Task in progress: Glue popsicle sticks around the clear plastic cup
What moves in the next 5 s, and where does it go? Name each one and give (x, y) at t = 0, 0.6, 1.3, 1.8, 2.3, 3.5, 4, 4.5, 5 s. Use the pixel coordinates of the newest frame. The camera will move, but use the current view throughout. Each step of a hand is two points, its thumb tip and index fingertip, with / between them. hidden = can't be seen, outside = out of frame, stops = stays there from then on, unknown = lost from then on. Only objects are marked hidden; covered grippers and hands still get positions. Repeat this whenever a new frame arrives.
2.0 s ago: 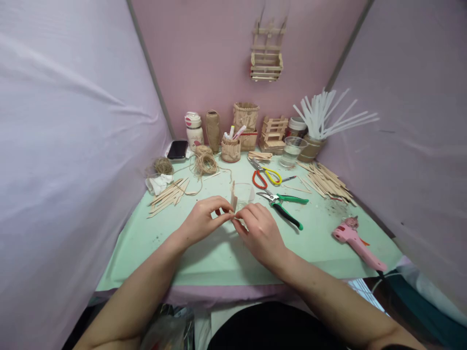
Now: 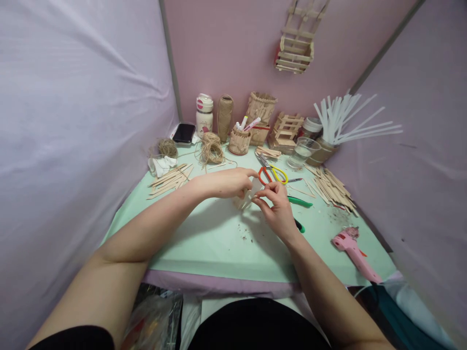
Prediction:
clear plastic cup with popsicle sticks: (250, 195) (249, 195) (249, 194) (250, 194) (251, 194) (250, 194) (250, 194) (253, 180) (254, 182)
wooden popsicle stick: (247, 204) (246, 203) (246, 203) (244, 204) (245, 204) (247, 202) (245, 202) (250, 180) (251, 180)
left hand: (242, 194)/(243, 198) (243, 194)/(245, 199) (251, 199)/(244, 200) (248, 198)/(245, 200) (247, 198)/(246, 199) (243, 196)/(244, 200) (242, 195)/(245, 199) (247, 177)/(247, 173) (247, 180)/(252, 169)
right hand: (254, 197)/(253, 198) (254, 195)/(251, 196) (252, 195)/(254, 197) (247, 203)/(250, 206) (246, 205)/(250, 212) (252, 193)/(259, 202) (245, 207)/(251, 213) (261, 196)/(261, 195) (266, 195)/(261, 197)

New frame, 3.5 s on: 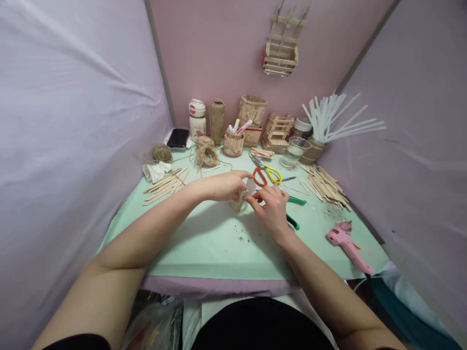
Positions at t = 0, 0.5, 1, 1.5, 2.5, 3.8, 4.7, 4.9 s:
clear plastic cup with popsicle sticks: (244, 194) (244, 195) (246, 181) (247, 183) (252, 183) (257, 175) (256, 180) (251, 186)
wooden popsicle stick: (242, 203) (241, 203) (243, 181) (244, 182) (249, 182) (255, 174) hidden hidden
left hand: (237, 198)/(238, 201) (236, 196)/(240, 200) (239, 179)/(240, 175) (240, 181)/(246, 170) (245, 183)/(245, 181) (251, 176)/(250, 170) (251, 180)/(251, 176) (243, 192)/(244, 191)
right hand: (246, 194)/(253, 202) (241, 208)/(247, 214) (255, 197)/(254, 196) (259, 195)/(255, 197) (255, 197)/(256, 190) (280, 186)/(278, 185) (280, 184)/(275, 179) (276, 185)/(273, 180)

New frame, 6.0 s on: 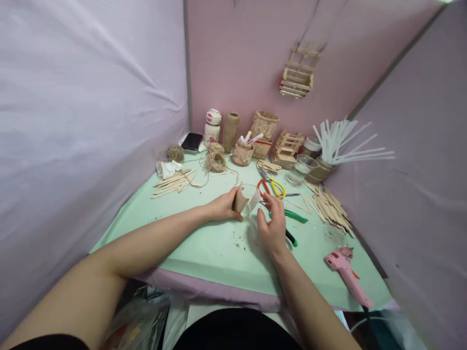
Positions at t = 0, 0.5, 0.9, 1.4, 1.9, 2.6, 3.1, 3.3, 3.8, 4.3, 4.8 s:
left hand: (243, 220)/(243, 191) (242, 219)/(242, 189) (243, 219)/(242, 190) (236, 215)/(243, 192) (239, 214)/(242, 194) (240, 214)/(242, 195) (244, 210)/(246, 187) (244, 208)/(246, 189) (244, 210)/(245, 186) (248, 215)/(245, 190) (243, 214)/(245, 194)
right hand: (260, 210)/(261, 194) (250, 211)/(246, 196) (250, 211)/(246, 196) (254, 213)/(249, 212) (247, 221)/(243, 212) (248, 220)/(243, 213) (250, 219)/(247, 209) (250, 219)/(246, 210) (252, 218)/(248, 210) (263, 214)/(259, 209) (275, 218)/(270, 217)

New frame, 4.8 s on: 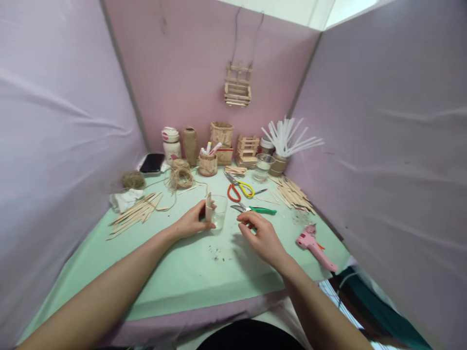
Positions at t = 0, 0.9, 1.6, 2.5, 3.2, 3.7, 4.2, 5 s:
pink hot glue gun: (312, 246) (312, 246) (312, 246) (312, 246) (312, 246) (311, 241) (304, 227) (246, 254)
wooden popsicle stick: hidden hidden (274, 199) (225, 225) (223, 228) (221, 225) (204, 216) (205, 231)
left hand: (216, 227)/(216, 205) (217, 224)/(214, 202) (210, 210)/(205, 190) (211, 217)/(211, 214) (215, 221)/(213, 220) (209, 217)/(208, 214) (192, 212)/(191, 209) (198, 231)/(201, 229)
right hand: (244, 223)/(239, 222) (283, 201)/(286, 197) (277, 203)/(277, 208) (249, 234)/(248, 225) (237, 238)/(233, 238) (308, 244)/(316, 244) (300, 235)/(302, 236) (247, 266)/(233, 258)

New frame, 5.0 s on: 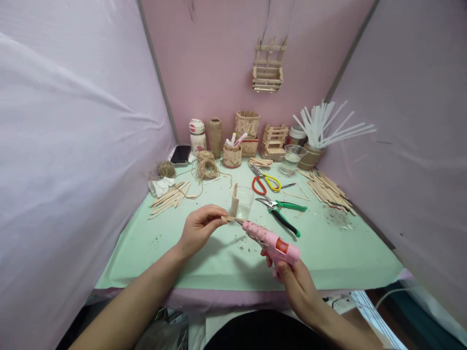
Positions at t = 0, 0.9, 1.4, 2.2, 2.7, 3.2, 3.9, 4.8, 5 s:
pink hot glue gun: (275, 246) (272, 244) (277, 242) (279, 238) (279, 235) (340, 236) (343, 244) stops
wooden popsicle stick: (233, 219) (233, 220) (234, 218) (234, 217) (234, 217) (234, 218) (243, 219) (239, 216) (237, 218)
left hand: (226, 218)/(228, 216) (227, 221)/(230, 219) (225, 219)/(227, 217) (223, 217)/(224, 214) (223, 218)/(224, 215) (225, 217)/(226, 214) (244, 219)/(245, 220) (232, 203)/(235, 206) (231, 208)/(236, 209)
right hand: (277, 257)/(260, 248) (275, 256)/(260, 252) (280, 252)/(268, 255) (282, 247)/(267, 247) (281, 244)/(271, 246) (340, 240)/(346, 248) (245, 218)/(240, 216) (248, 212)/(245, 212) (247, 213)/(244, 214)

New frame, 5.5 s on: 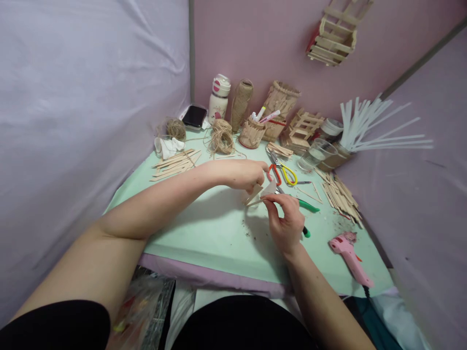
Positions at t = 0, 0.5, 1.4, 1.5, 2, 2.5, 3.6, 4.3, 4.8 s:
right hand: (267, 199)/(263, 200) (268, 197)/(264, 198) (267, 194)/(267, 190) (267, 192)/(266, 189) (265, 191)/(267, 188) (265, 190)/(264, 189) (256, 199)/(265, 184) (259, 203)/(282, 184) (258, 201)/(270, 181)

